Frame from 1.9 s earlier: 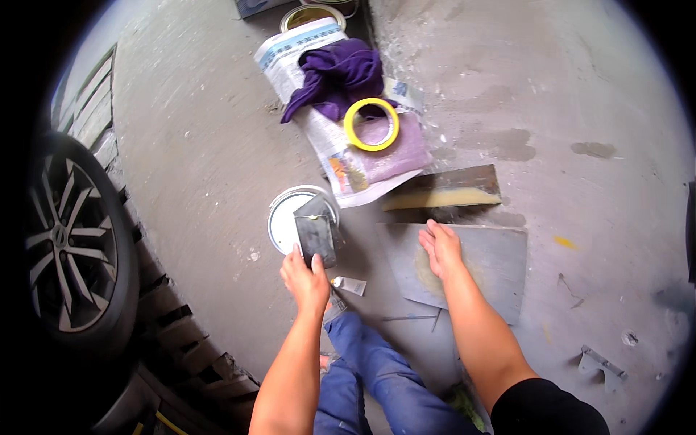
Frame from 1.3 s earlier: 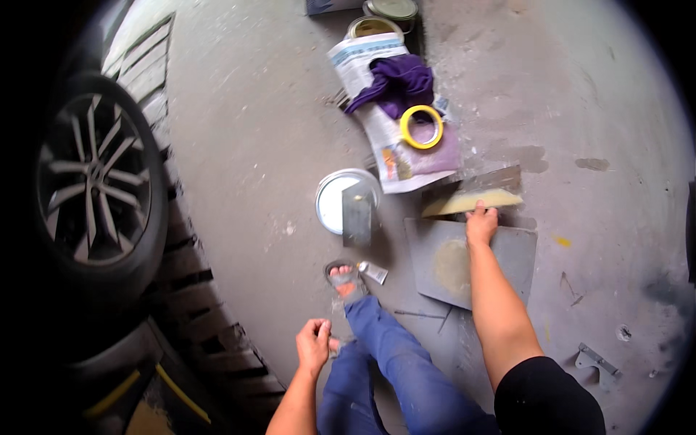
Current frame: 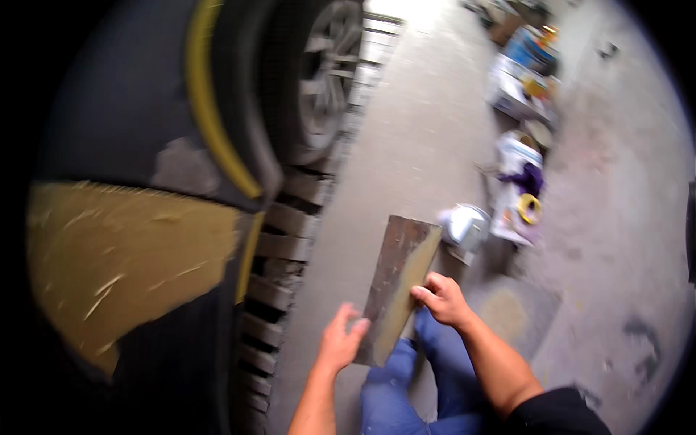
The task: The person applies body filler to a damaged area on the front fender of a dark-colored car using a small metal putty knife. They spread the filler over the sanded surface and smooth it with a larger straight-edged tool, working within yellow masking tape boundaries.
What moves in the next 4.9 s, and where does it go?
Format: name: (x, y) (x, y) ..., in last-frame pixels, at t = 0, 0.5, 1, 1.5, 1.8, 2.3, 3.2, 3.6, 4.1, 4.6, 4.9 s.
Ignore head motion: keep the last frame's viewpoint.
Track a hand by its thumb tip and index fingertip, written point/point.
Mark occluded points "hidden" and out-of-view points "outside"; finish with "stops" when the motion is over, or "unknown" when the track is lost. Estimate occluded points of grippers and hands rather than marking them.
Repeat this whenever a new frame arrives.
long flexible metal spreading blade: (398, 289) (351, 192) (295, 220) (310, 284) (251, 312) (96, 324) (85, 263) (86, 265) (87, 263) (92, 261) (99, 262)
left hand: (364, 321)/(355, 310) (339, 258)/(340, 266) (282, 303)/(275, 302) (305, 343)/(297, 343) (265, 368)/(256, 366) (157, 377)/(131, 378) (150, 337)/(118, 325) (147, 332)/(116, 320) (148, 331)/(117, 317) unknown
right hand: (418, 287)/(425, 293) (388, 302)/(388, 302) (381, 227)/(371, 201) (331, 264)/(333, 262) (321, 179)/(312, 184) (94, 287)/(58, 314) unknown

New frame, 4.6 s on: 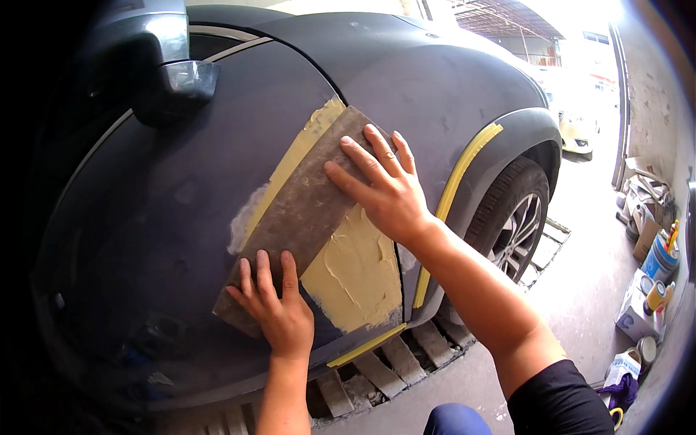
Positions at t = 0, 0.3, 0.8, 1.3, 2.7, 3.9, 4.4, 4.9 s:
long flexible metal spreading blade: (302, 213) (307, 219) (309, 231) (319, 242) (332, 269) (339, 298) (341, 306) (346, 314)
right hand: (359, 189)/(329, 169) (363, 197)/(333, 176) (369, 208)/(343, 188) (370, 221)/(351, 201) (387, 256)/(364, 241) (396, 285)/(373, 274) (394, 295)/(376, 284) (391, 304)/(379, 292)

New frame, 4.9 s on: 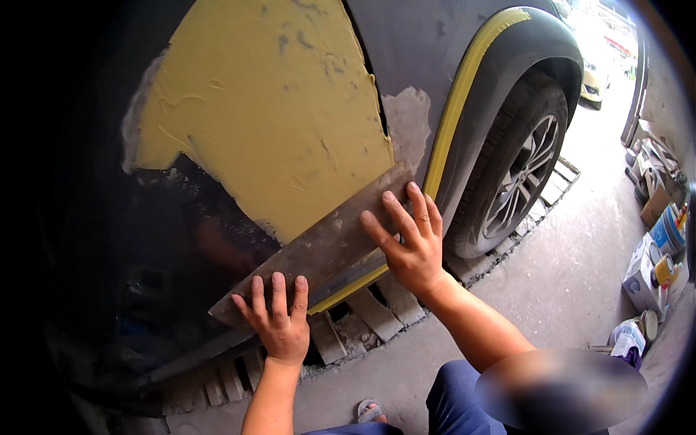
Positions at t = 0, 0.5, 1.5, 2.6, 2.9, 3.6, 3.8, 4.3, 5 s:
dark rectangular putty scraper: hidden hidden hidden hidden hidden (575, 399) (575, 399) (559, 405) (596, 362)
long flexible metal spreading blade: (322, 248) (327, 259) (333, 278) (355, 298) (373, 336) (451, 317) (476, 318) (480, 307) (508, 313)
right hand: (384, 232)/(366, 215) (390, 244)/(371, 228) (391, 266)/(376, 248) (407, 292)/(394, 275) (427, 332)/(415, 317) (549, 373)/(553, 365) (548, 419)/(548, 422) (537, 423)/(527, 427) (558, 401)/(561, 397)

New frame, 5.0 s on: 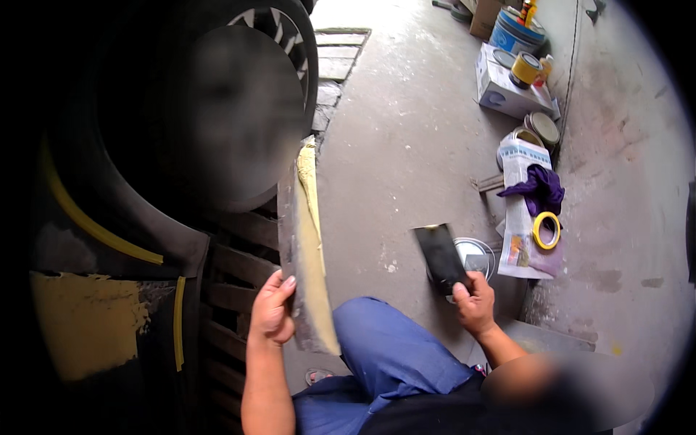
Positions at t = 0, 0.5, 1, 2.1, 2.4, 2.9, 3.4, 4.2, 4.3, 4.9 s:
dark rectangular putty scraper: (442, 258) (317, 301) (424, 273) (433, 253) (436, 247) (308, 241) (56, 219) hidden hidden hidden
long flexible metal spreading blade: (304, 248) (292, 224) (280, 218) (327, 205) (295, 193) (205, 197) (264, 272) (271, 294) (271, 299) (219, 319)
left hand: (293, 280)/(298, 267) (295, 260)/(295, 251) (283, 261)/(286, 249) (310, 266)/(314, 249) (293, 264)/(301, 241) (231, 287)/(229, 259) (272, 325)/(268, 311) (271, 327)/(270, 317) (270, 330)/(267, 318) (247, 375)/(240, 363)
right hand: (456, 286)/(457, 277) (383, 312)/(367, 301) (437, 293)/(440, 280) (483, 290)/(503, 276) (448, 266)/(448, 254) (369, 309)/(349, 286) (109, 268)/(55, 175) unknown

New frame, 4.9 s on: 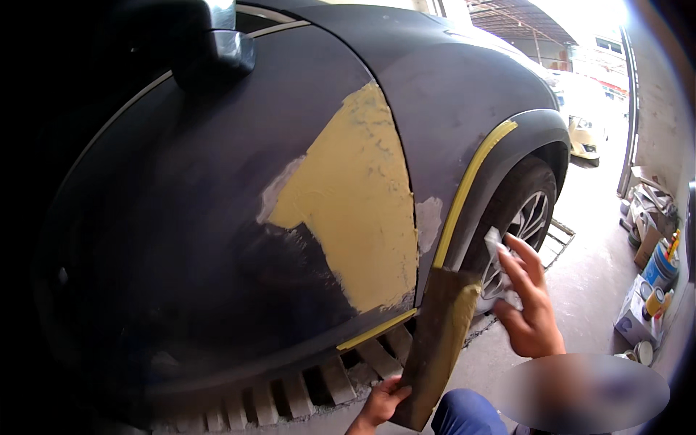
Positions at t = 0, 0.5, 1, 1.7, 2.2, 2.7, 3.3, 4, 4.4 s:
dark rectangular putty scraper: (500, 261) (438, 372) (334, 215) (355, 281) (375, 321) (376, 371) (377, 320) (406, 359) (445, 327)
long flexible metal spreading blade: (437, 346) (306, 320) (214, 347) (213, 350) (220, 352) (240, 339) (221, 355) (229, 368) (227, 362)
left hand: (408, 389)/(413, 379) (357, 382)/(347, 358) (276, 384)/(265, 364) (261, 382)/(252, 364) (262, 381)/(253, 363) (283, 383)/(277, 365) (264, 389)/(253, 368) (264, 396)/(253, 378) (266, 395)/(251, 371)
right hand: (494, 309)/(496, 254) (444, 403)/(432, 383) (355, 251)/(321, 221) (366, 307)/(349, 279) (375, 341)/(366, 318) (389, 394)/(377, 375) (377, 340)/(371, 319) (408, 379)/(409, 354) (446, 342)/(443, 326)

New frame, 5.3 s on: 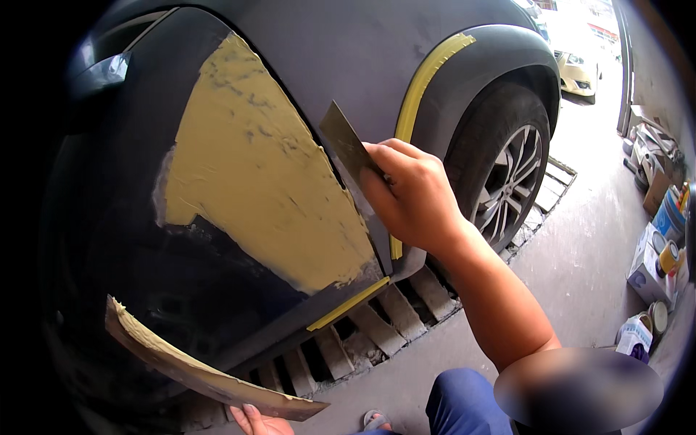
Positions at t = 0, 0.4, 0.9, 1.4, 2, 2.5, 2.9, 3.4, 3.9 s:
dark rectangular putty scraper: (349, 145) (329, 136) (341, 172) (365, 220) (400, 305) (380, 359) (366, 191) (370, 232) (350, 406)
long flexible metal spreading blade: (201, 375) (202, 374) (206, 374) (209, 376) (226, 368) (223, 374) (231, 361) (227, 364) (243, 349)
left hand: (244, 406)/(234, 387) (245, 406)/(235, 387) (250, 407)/(239, 386) (252, 408)/(242, 386) (271, 405)/(262, 387) (274, 405)/(261, 387) (278, 401)/(268, 381) (273, 401)/(265, 382) (291, 393)/(282, 373)
right hand: (371, 173)/(357, 151) (348, 159)/(344, 145) (362, 193)/(358, 191) (382, 238)/(378, 232) (411, 315)/(409, 296) (393, 359)/(383, 345) (389, 217)/(382, 202) (386, 249)/(382, 235) (383, 411)/(371, 404)

